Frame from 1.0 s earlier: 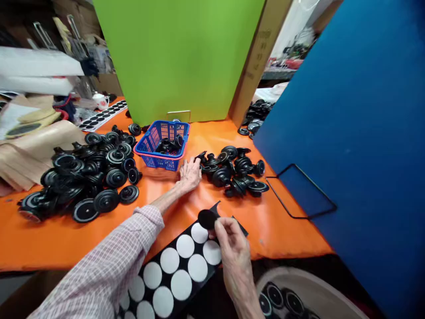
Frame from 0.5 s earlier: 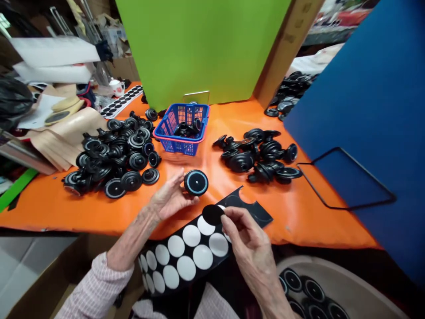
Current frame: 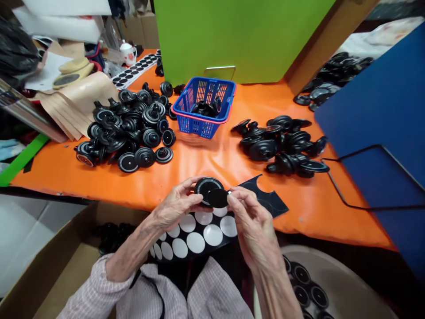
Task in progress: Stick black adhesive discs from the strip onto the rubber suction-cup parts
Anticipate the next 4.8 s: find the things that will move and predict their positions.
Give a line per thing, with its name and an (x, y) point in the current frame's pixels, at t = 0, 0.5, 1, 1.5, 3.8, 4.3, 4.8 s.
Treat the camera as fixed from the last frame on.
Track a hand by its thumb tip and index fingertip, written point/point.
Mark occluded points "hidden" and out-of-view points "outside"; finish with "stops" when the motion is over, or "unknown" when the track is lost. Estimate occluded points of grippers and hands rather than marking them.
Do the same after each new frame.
strip of adhesive discs: (203, 230) (203, 230) (203, 230) (203, 230) (195, 222) (193, 209) (195, 218)
black adhesive disc: (218, 198) (212, 195) (211, 195) (208, 195) hidden hidden hidden
black adhesive disc: hidden hidden hidden hidden (241, 189) (253, 176) (262, 179)
left hand: (208, 196)/(209, 180) (211, 201)/(214, 186) (213, 202)/(216, 187) (208, 194)/(208, 186) (218, 184)/(223, 179) (214, 172)/(216, 168) unknown
right hand: (230, 196)/(228, 201) (225, 196)/(221, 201) (222, 195)/(219, 200) (219, 195)/(218, 201) (235, 189)/(236, 178) (259, 182)/(250, 179) (273, 183)/(265, 187)

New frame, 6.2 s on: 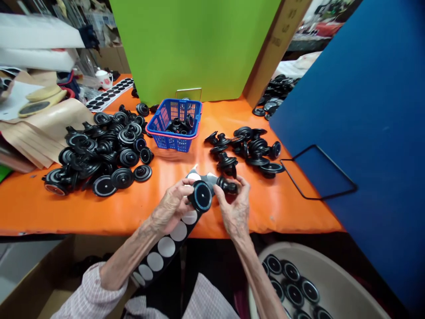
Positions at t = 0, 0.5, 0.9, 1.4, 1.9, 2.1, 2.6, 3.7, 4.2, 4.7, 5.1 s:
strip of adhesive discs: (170, 241) (170, 241) (170, 241) (170, 241) (170, 241) (170, 241) (170, 241) hidden (170, 228) (162, 209) (162, 209)
black adhesive disc: (235, 190) (218, 201) (203, 215) (195, 209) (194, 209) (194, 209) (190, 210) hidden hidden hidden hidden
black rubber suction cup: (202, 196) (193, 198) (192, 207) (193, 210) (193, 209) (193, 209) (190, 210) hidden hidden hidden hidden
black adhesive disc: hidden hidden hidden hidden hidden hidden hidden (209, 184) (206, 186) (226, 192) (233, 199)
left hand: (197, 185)/(196, 184) (195, 199)/(194, 190) (193, 213)/(193, 194) (193, 217)/(195, 197) (192, 217)/(197, 198) (193, 214)/(197, 199) (191, 209)/(191, 199) unknown
right hand: (216, 185)/(232, 175) (227, 204)/(227, 200) (213, 210)/(213, 217) (206, 208)/(203, 214) (203, 208)/(202, 214) (203, 208)/(202, 215) (200, 210)/(198, 213) (215, 200)/(213, 191) (204, 191)/(203, 187) (231, 196)/(225, 196) (241, 204)/(238, 209)

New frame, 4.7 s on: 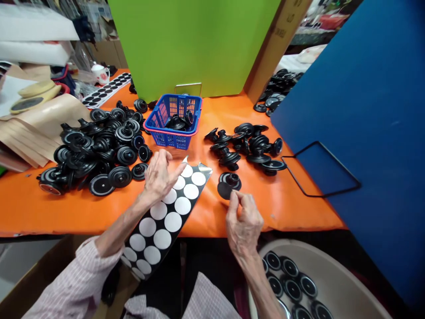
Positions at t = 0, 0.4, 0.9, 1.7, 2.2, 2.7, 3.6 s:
black adhesive disc: (226, 190) (234, 197) (252, 214) (207, 210) (206, 210) (203, 209) (200, 208)
black rubber suction cup: (230, 180) (230, 181) (226, 185) (205, 208) (207, 208) (204, 208) (200, 208)
left hand: (191, 171)/(183, 172) (229, 191)/(230, 189) (229, 173)/(227, 175) (206, 220)/(210, 198) (205, 220)/(209, 200) (204, 210)/(206, 199) (200, 208)/(202, 197)
right hand: (232, 194)/(225, 194) (242, 202)/(239, 207) (260, 218)/(259, 218) (219, 210)/(216, 217) (217, 209)/(214, 217) (214, 209)/(213, 216) (208, 209)/(208, 209)

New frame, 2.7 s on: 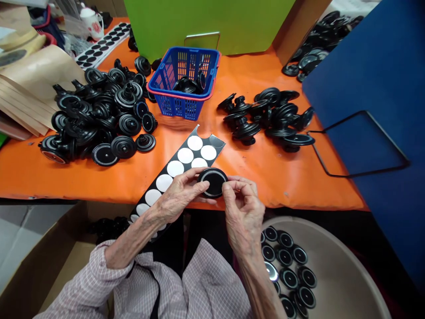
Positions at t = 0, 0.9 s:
right hand: (226, 183)/(224, 190) (219, 182)/(219, 182)

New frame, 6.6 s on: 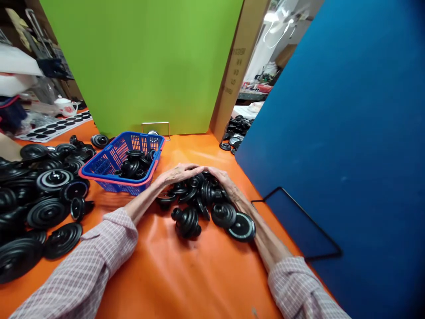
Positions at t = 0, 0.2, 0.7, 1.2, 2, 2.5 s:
small pile of black suction cups: (203, 200) (193, 211) (186, 227) (178, 223) stops
black rubber suction cup: (188, 223) (188, 261) (248, 300) (222, 289) outside outside
left hand: (203, 168)/(203, 168) (185, 180)/(188, 181) (155, 224)/(161, 197) (127, 273)/(132, 240) outside/(156, 311) outside
right hand: (209, 168)/(199, 168) (195, 176)/(184, 179) (204, 182)/(196, 190) (209, 286)/(223, 253) outside outside

